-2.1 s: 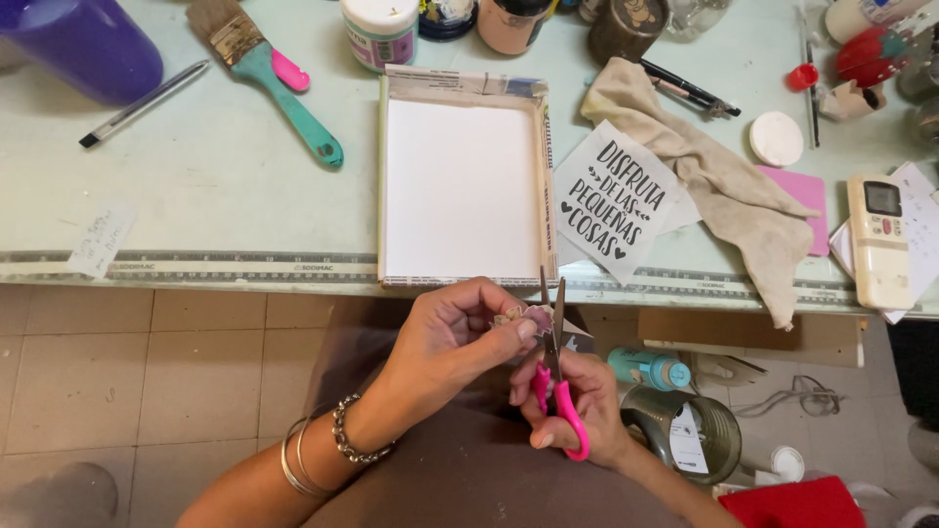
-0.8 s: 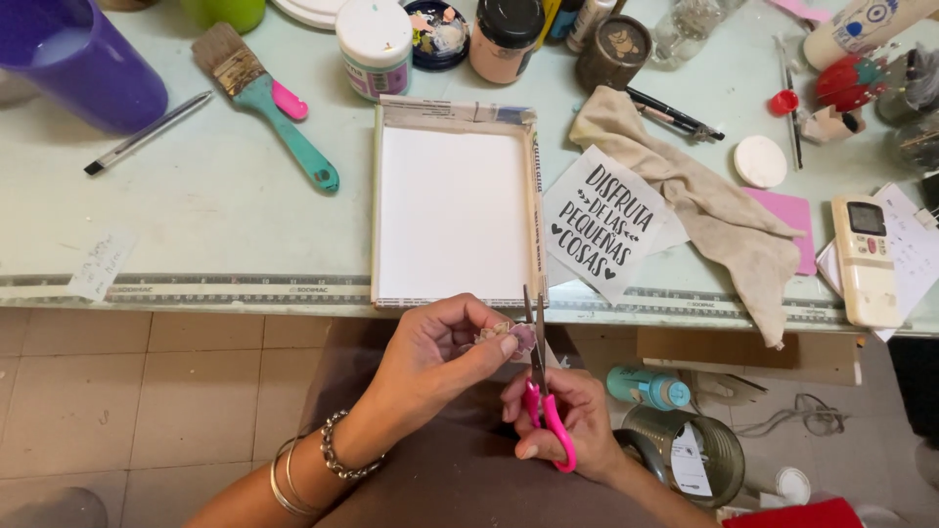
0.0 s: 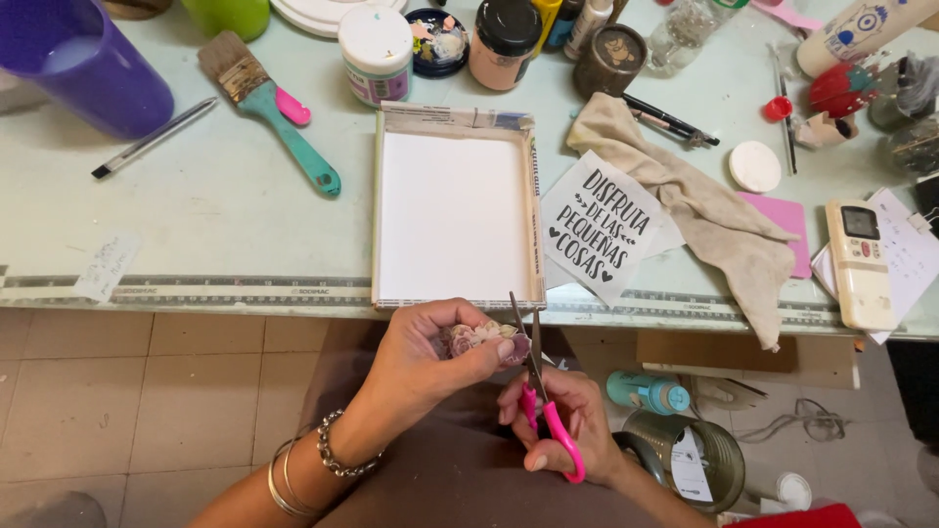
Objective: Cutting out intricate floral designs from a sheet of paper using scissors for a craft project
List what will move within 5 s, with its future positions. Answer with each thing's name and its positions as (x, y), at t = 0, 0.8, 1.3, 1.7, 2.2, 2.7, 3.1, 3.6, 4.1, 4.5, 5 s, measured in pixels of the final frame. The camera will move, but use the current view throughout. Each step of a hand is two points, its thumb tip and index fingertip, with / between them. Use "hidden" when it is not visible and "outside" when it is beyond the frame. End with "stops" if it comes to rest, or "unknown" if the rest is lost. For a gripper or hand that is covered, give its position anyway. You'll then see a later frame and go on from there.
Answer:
floral paper cutout: (489, 340) (486, 341) (487, 341) (492, 345) (503, 347) (520, 349) (506, 340) (488, 336) (483, 336) stops
left hand: (508, 347)/(493, 350) (507, 346)/(490, 353) (506, 347)/(486, 353) (512, 350)/(498, 355) (517, 353)/(497, 361) (523, 363)/(503, 371) (508, 347)/(495, 352) (503, 341)/(493, 348) stops
right hand: (529, 463)/(505, 406) (526, 463)/(504, 407) (525, 464)/(507, 411) (524, 460)/(507, 409) (526, 459)/(510, 405) (531, 452)/(511, 404) (521, 449)/(508, 404) (516, 455)/(506, 404) (513, 457)/(504, 407) stops

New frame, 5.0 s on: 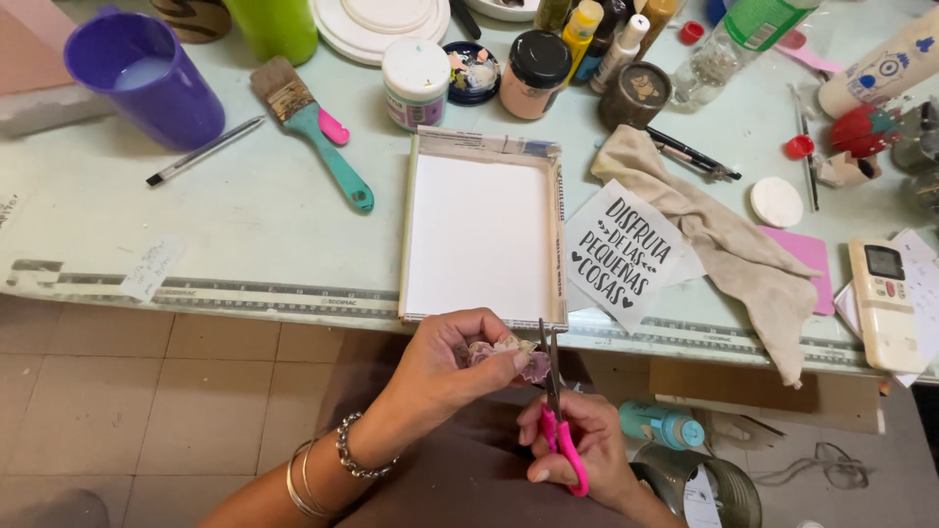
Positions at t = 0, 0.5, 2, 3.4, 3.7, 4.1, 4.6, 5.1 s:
pink-handled scissors: (556, 414) (601, 388) (485, 238) (596, 85) (682, 114) (759, 140) (740, 153) (739, 153)
floral paper cutout: (508, 353) (506, 357) (519, 309) (483, 206) (479, 171) (492, 193) (485, 197) (484, 204)
left hand: (527, 356)/(514, 363) (528, 360)/(519, 365) (452, 319)/(432, 308) (500, 166)/(492, 145) (512, 134)/(518, 129) (490, 165)/(473, 156) (476, 146)/(486, 151) (478, 144)/(494, 154)
right hand: (528, 473)/(525, 430) (558, 427)/(563, 379) (511, 253)/(506, 248) (530, 127)/(560, 92) unknown

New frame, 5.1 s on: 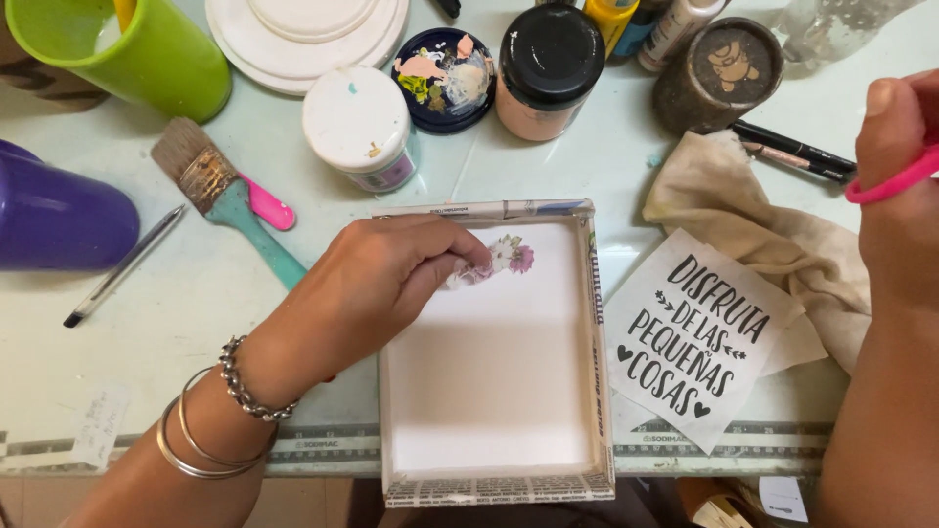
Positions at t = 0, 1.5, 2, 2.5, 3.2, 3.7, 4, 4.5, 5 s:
pink-handled scissors: (901, 177) (888, 183) (888, 183) (887, 181) (884, 183) (877, 179) (889, 173) (870, 188) (875, 185)
left hand: (454, 256)/(481, 263) (442, 263)/(473, 251) (448, 252)/(471, 245) (454, 251)/(463, 236) (454, 227)/(450, 227) (432, 228)/(451, 243) unknown
right hand: (895, 87)/(883, 107) (873, 96)/(869, 108) (871, 99)/(870, 103) (863, 102)/(866, 105) (864, 101)/(863, 111) (864, 94)/(863, 105) (853, 99)/(872, 104) (855, 109)/(851, 117) (850, 109)/(859, 109)

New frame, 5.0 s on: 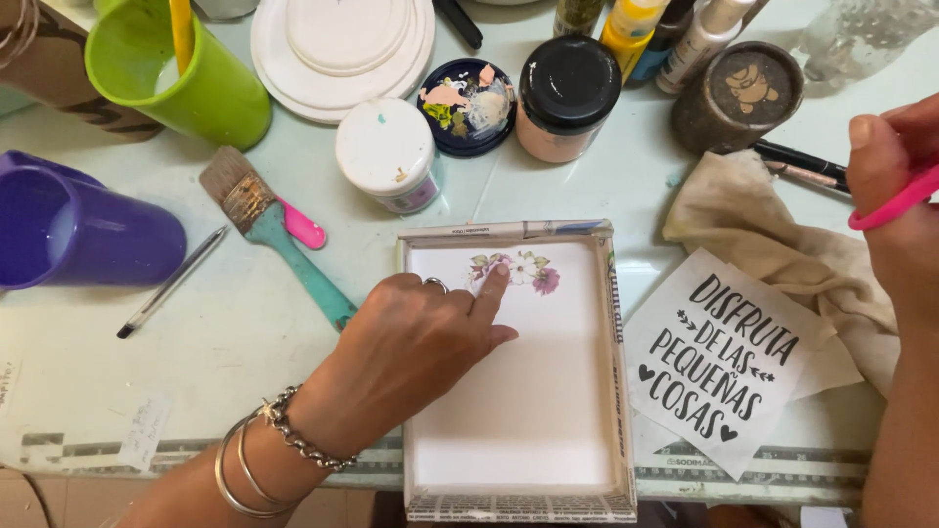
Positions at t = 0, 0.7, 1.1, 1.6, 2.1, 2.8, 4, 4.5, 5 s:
pink-handled scissors: (902, 201) (897, 201) (901, 202) (900, 200) (909, 198) (895, 204) (895, 204) (903, 151) (731, 210)
left hand: (502, 336)/(496, 272) (447, 258)/(458, 290) (468, 270)/(498, 244) (482, 277)/(498, 246) (507, 473)/(556, 438) (538, 379)/(541, 277) (528, 321)/(503, 276) (507, 286)/(488, 281) (526, 362)/(474, 352)
right hand: (871, 126)/(881, 125) (866, 127)/(873, 127) (865, 127)/(883, 126) (856, 126)/(875, 124) (859, 132)/(883, 124) (853, 133)/(874, 130) (853, 136)/(876, 129) (791, 175)/(852, 143) (733, 277)/(751, 239)

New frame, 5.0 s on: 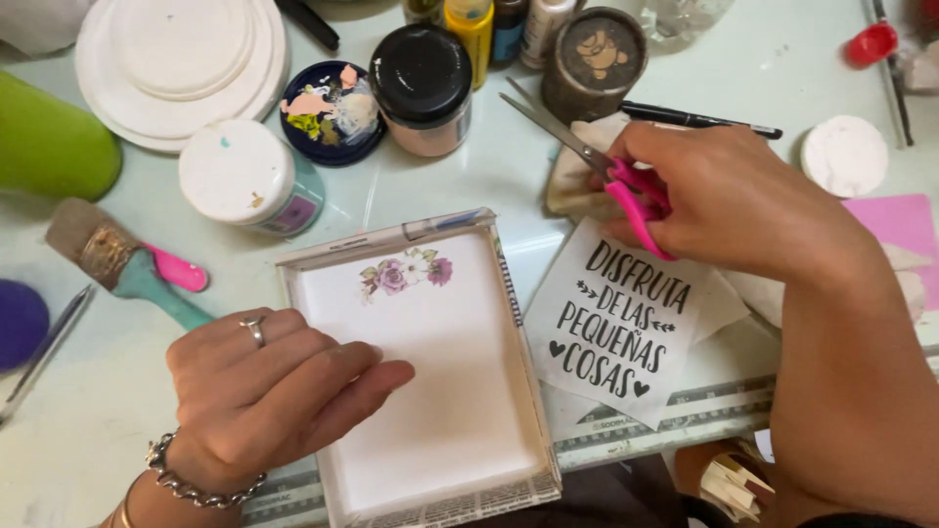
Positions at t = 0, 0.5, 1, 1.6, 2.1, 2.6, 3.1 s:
pink-handled scissors: (606, 170) (592, 188) (594, 203) (573, 219) (611, 217) hidden hidden
paper with black Spanish lettering: (613, 323) (613, 323) (613, 323) (613, 323) (613, 323) (646, 453) (640, 427)
left hand: (406, 363)/(356, 364) (387, 314)/(371, 323) (390, 310)/(380, 313) (387, 302)/(383, 317) (508, 398)/(440, 215) (638, 506)/(604, 342) (589, 458)/(598, 401)
right hand: (619, 234)/(630, 195) (611, 224)/(615, 206) (627, 232)/(636, 223) (628, 247)/(612, 237) (597, 282)/(594, 243) unknown

